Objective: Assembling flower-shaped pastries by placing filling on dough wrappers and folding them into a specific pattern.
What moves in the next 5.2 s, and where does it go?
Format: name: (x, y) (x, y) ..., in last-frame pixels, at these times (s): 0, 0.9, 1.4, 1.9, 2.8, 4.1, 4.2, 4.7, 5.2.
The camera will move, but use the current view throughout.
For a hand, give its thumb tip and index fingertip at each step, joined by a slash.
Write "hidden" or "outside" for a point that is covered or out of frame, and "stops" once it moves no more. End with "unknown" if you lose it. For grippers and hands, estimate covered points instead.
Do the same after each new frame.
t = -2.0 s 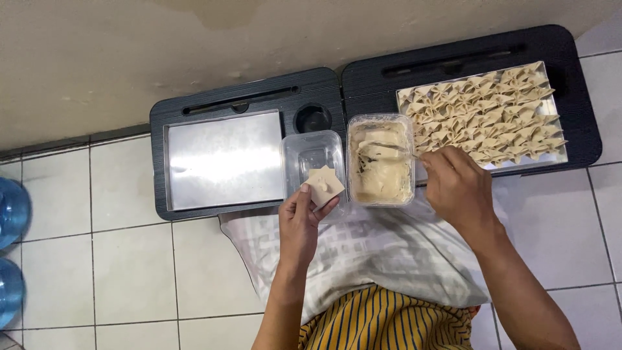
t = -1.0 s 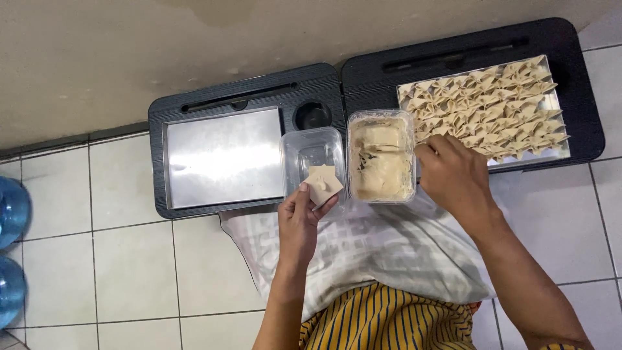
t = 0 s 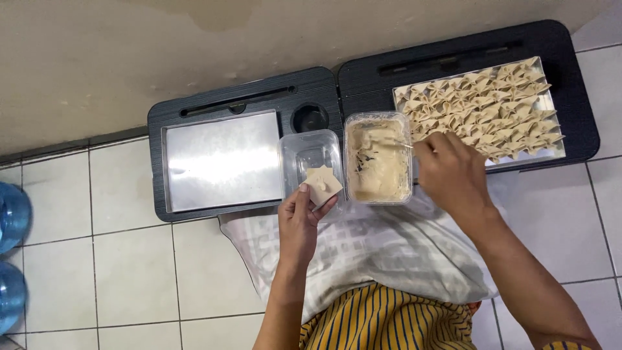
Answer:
metal fork: (400, 144) (397, 156) (401, 145) (402, 152) (406, 146) (399, 144) (401, 144) (412, 134) (402, 136)
right hand: (424, 145)/(422, 152) (415, 161)/(411, 160) (415, 151)/(412, 151) (416, 155)/(415, 156) (426, 152)/(416, 150) (426, 149)/(416, 151) (426, 149)/(417, 150) (448, 143)/(430, 136) (426, 141)/(418, 142)

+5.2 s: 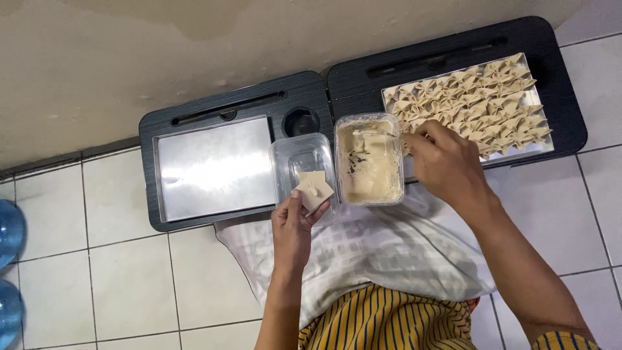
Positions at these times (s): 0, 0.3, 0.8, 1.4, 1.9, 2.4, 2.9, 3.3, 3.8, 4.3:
metal fork: (391, 136) (383, 158) (389, 155) (389, 153) (357, 190) (362, 178) (360, 176) (359, 187) (360, 188) (360, 177)
left hand: (296, 193)/(310, 186) (294, 194)/(310, 187) (294, 195)/(309, 188) (295, 192)/(310, 186) (305, 188)/(322, 189) (292, 191)/(316, 192) (314, 198)/(325, 208) (303, 198)/(322, 197) (299, 201)/(321, 190) (302, 203)/(314, 188)
right hand: (414, 141)/(406, 142) (404, 161)/(399, 163) (405, 164)/(400, 158) (405, 155)/(394, 153) (379, 186)/(365, 185) (396, 171)/(383, 173) (409, 193)/(378, 173) (408, 188)/(379, 182) (414, 198)/(378, 186) (412, 190)/(386, 178)

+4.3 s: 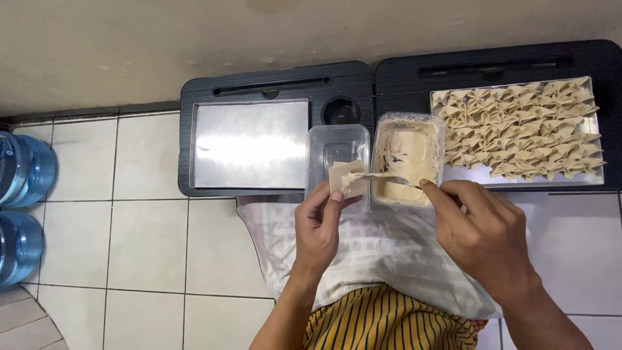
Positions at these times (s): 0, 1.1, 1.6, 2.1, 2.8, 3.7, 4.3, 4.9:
metal fork: (400, 179) (404, 182) (405, 181) (401, 189) (408, 184) (406, 193) (412, 199) (432, 196)
square dough wrapper with filling: (348, 180) (348, 180) (352, 184) (346, 182) (350, 185) (347, 179) (357, 188) (366, 195)
left hand: (340, 194)/(354, 181) (336, 191)/(357, 193) (344, 194)/(357, 199) (335, 192)/(355, 187) (338, 193)/(357, 188) (339, 199)/(351, 179) (343, 199)/(370, 198) (353, 205)/(377, 199)
right hand: (453, 201)/(429, 184) (463, 203)/(431, 185) (460, 204)/(433, 185) (459, 212)/(429, 188) (471, 194)/(439, 187) (467, 209)/(442, 193) (486, 218)/(451, 200) (503, 218)/(477, 203)

